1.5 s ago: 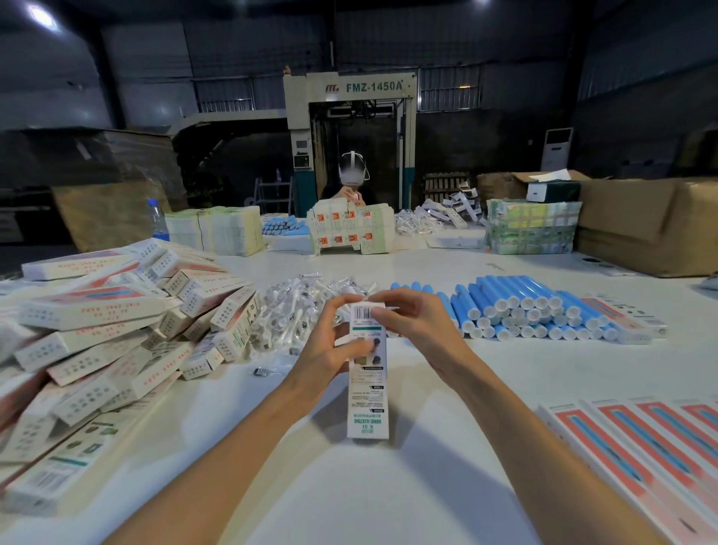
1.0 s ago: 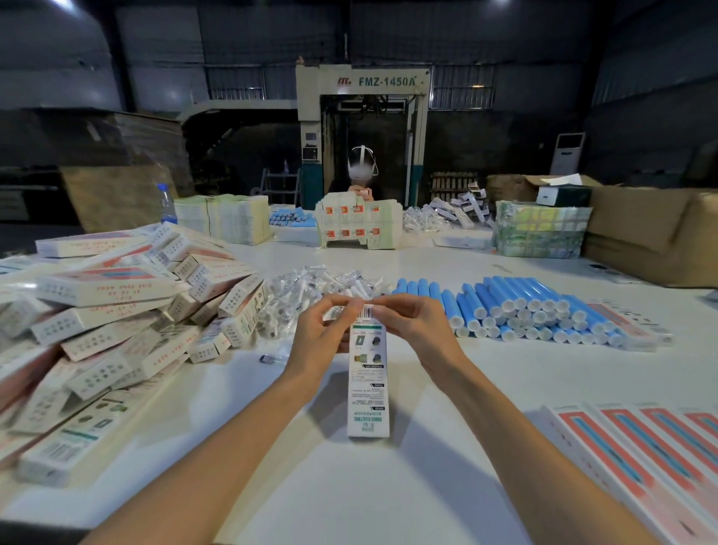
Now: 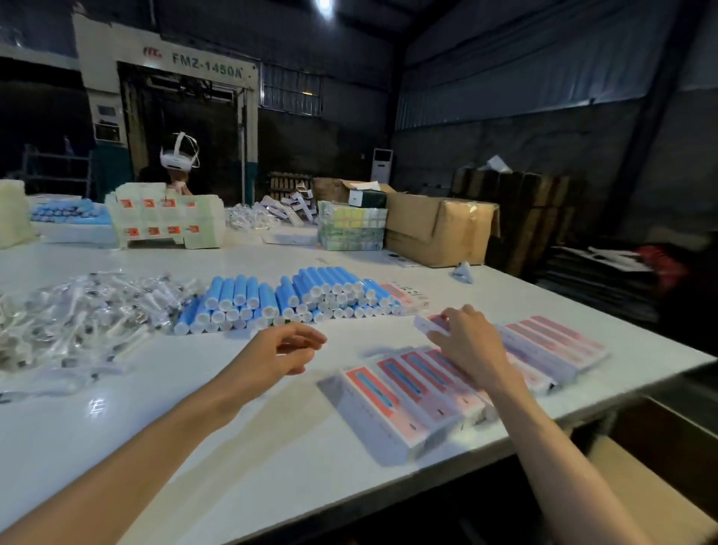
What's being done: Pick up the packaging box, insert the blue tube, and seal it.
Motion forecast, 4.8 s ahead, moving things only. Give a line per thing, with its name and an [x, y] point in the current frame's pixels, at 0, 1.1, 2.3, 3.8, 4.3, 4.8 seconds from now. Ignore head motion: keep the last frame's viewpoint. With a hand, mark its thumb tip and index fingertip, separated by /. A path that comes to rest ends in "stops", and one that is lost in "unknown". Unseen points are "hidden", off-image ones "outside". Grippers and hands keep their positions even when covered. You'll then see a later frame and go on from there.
white and pink packaging box: hidden hidden [59, 283] [179, 332] [165, 335] [66, 322]
blue tube: hidden hidden hidden [220, 225] [194, 254] hidden
left hand: [310, 353]/[325, 343] [227, 352]/[240, 345] [27, 286]/[19, 293] [183, 323]/[173, 319] [171, 321]/[166, 313] [54, 309]/[54, 309]
right hand: [434, 329]/[444, 325] [292, 291]/[284, 298] [189, 350]/[171, 353] [213, 227]/[243, 195] [186, 253]/[198, 232] [178, 318]/[168, 308]

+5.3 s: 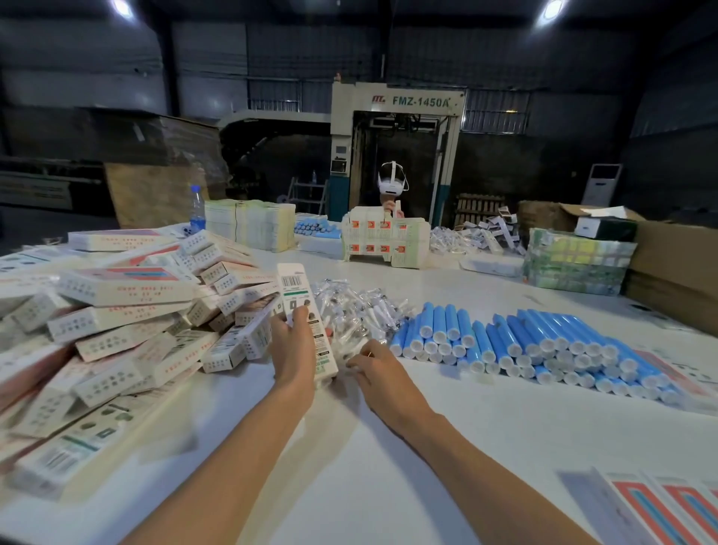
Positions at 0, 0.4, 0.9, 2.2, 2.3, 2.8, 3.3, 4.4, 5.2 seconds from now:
white and pink packaging box: [307, 323] [357, 322] [407, 351] [411, 384] [412, 390] [409, 409] [408, 406] [414, 415] [393, 418]
brush head in clear wrapper: [350, 365] [413, 319] [428, 278] hidden hidden hidden hidden hidden hidden
left hand: [301, 307]/[302, 310] [359, 318]/[353, 310] [414, 352]/[410, 337] [420, 365]/[408, 311] [423, 367]/[408, 316] [427, 386]/[419, 335] [428, 383]/[422, 331] [430, 394]/[409, 333] [404, 334]/[399, 328]
right hand: [363, 376]/[347, 366] [423, 317]/[413, 311] [439, 273]/[425, 277] [422, 331]/[420, 315] [418, 334]/[414, 325] [435, 329]/[432, 333] [444, 328]/[431, 320] [431, 333]/[422, 332] [418, 339]/[409, 335]

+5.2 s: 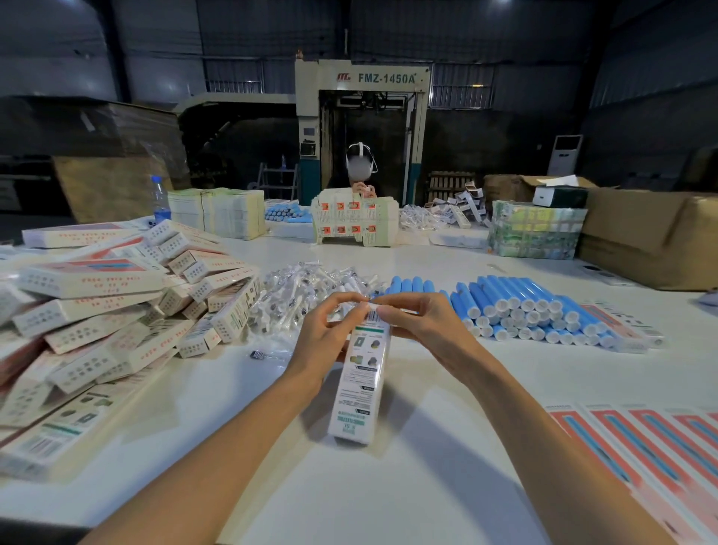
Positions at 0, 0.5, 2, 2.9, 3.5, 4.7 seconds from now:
white and pink packaging box: [361, 379] [366, 381] outside hidden hidden hidden
left hand: [367, 304]/[363, 299] [371, 310]/[368, 309] [527, 396]/[550, 398] [270, 304]/[275, 291] [244, 285]/[222, 274] [327, 296]/[345, 316]
right hand: [379, 307]/[371, 304] [381, 310]/[376, 318] outside [386, 354]/[369, 349] [376, 356]/[359, 353] [441, 291]/[446, 291]

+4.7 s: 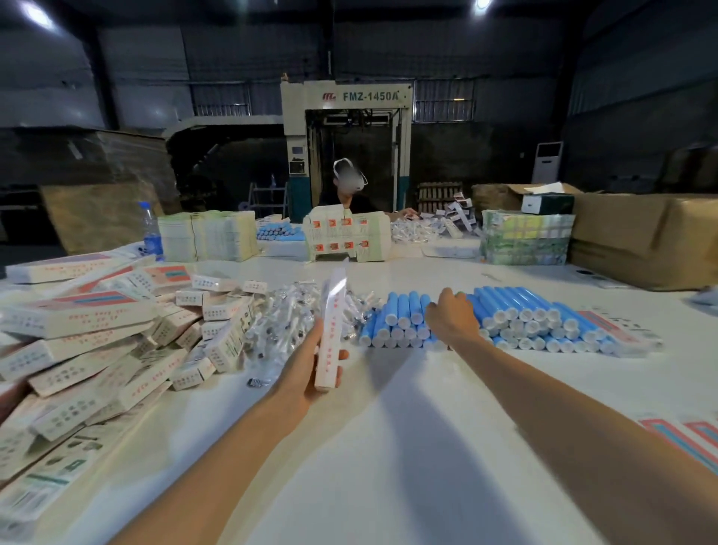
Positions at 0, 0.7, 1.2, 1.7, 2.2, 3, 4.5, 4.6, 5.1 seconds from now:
white and pink packaging box: [331, 331] [340, 349] [344, 357] [328, 358] [266, 329] [339, 354] [344, 360] [344, 361] [350, 369]
blue tube: hidden [433, 272] [375, 256] [332, 288] hidden hidden hidden hidden hidden
brush head in clear wrapper: hidden hidden hidden hidden [327, 344] [375, 269] hidden hidden [398, 387]
left hand: [325, 318]/[343, 337] [353, 350]/[344, 340] [363, 357]/[347, 340] [338, 334]/[342, 325] [261, 308]/[260, 301] [346, 338]/[342, 325] [352, 338]/[328, 309] [354, 335]/[325, 296] [360, 345]/[344, 306]
right hand: [439, 305]/[444, 305] [429, 282]/[450, 255] [362, 264]/[392, 204] [335, 289]/[329, 273] [350, 353]/[326, 344] [383, 263]/[377, 267] [352, 320]/[354, 292] [354, 320]/[352, 294] [370, 299]/[360, 314]

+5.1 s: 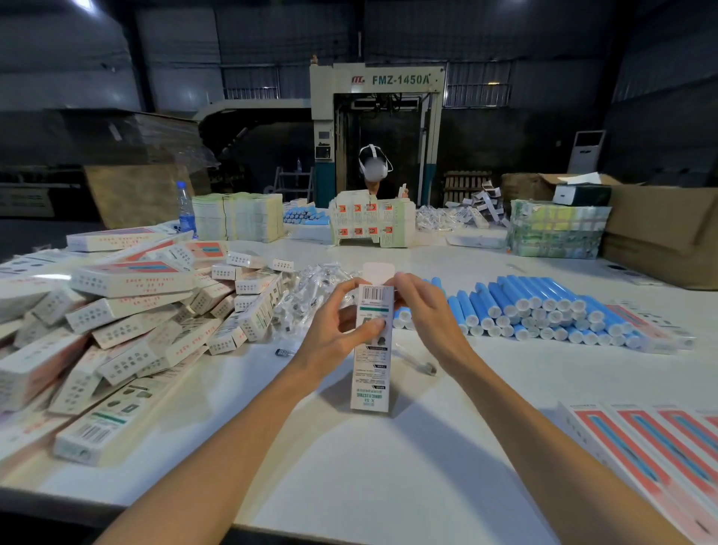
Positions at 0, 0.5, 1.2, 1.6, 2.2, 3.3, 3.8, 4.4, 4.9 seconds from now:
white and pink packaging box: [372, 343] [377, 354] [378, 359] [377, 358] [379, 360] [487, 352] outside outside hidden
left hand: [383, 320]/[369, 284] [390, 329]/[377, 291] [392, 330]/[377, 291] [393, 331]/[370, 290] [383, 313]/[374, 290] [437, 293]/[442, 279] [475, 374]/[497, 373] [465, 367]/[492, 367] [378, 349]/[390, 345]
right hand: [394, 278]/[383, 292] [401, 283]/[398, 283] [395, 289]/[393, 291] [397, 290]/[394, 292] [386, 302]/[383, 293] [478, 315]/[461, 315] outside [704, 372]/[714, 369] [401, 324]/[387, 319]

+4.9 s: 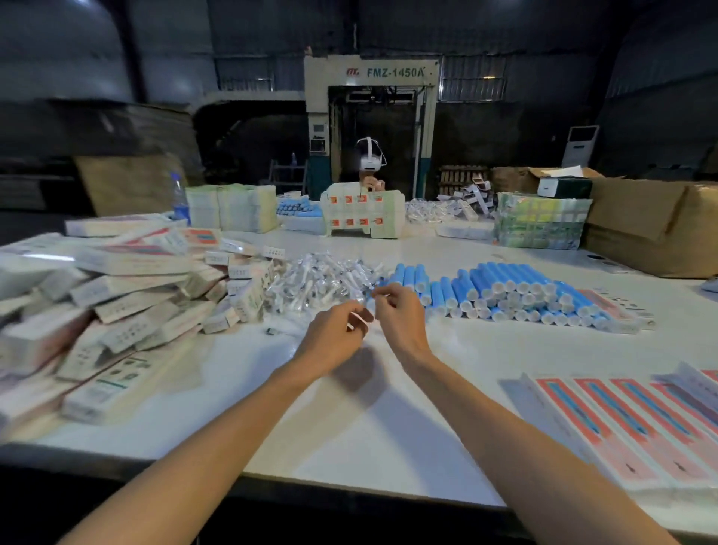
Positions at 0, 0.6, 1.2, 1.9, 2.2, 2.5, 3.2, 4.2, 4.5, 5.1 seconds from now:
white and pink packaging box: hidden hidden hidden [244, 279] [273, 237] [332, 279] [337, 301] [357, 312] [356, 308] [333, 305]
blue tube: hidden hidden hidden hidden hidden hidden [443, 281] [386, 228] [370, 240] hidden
left hand: [360, 327]/[371, 323] [189, 315]/[185, 299] [211, 316]/[210, 298] [255, 279]/[229, 295] [284, 245]/[258, 241] [336, 245]/[325, 258] [350, 289]/[342, 282] [366, 294]/[362, 284] [365, 292]/[361, 281] [335, 287]/[333, 283]
right hand: [382, 303]/[369, 299] [367, 327]/[354, 326] [366, 327]/[355, 327] [363, 327]/[350, 329] [362, 329]/[348, 330] [385, 303]/[372, 300] [433, 303]/[441, 286] [373, 234]/[396, 194] [363, 249]/[369, 224] [387, 334]/[392, 319]

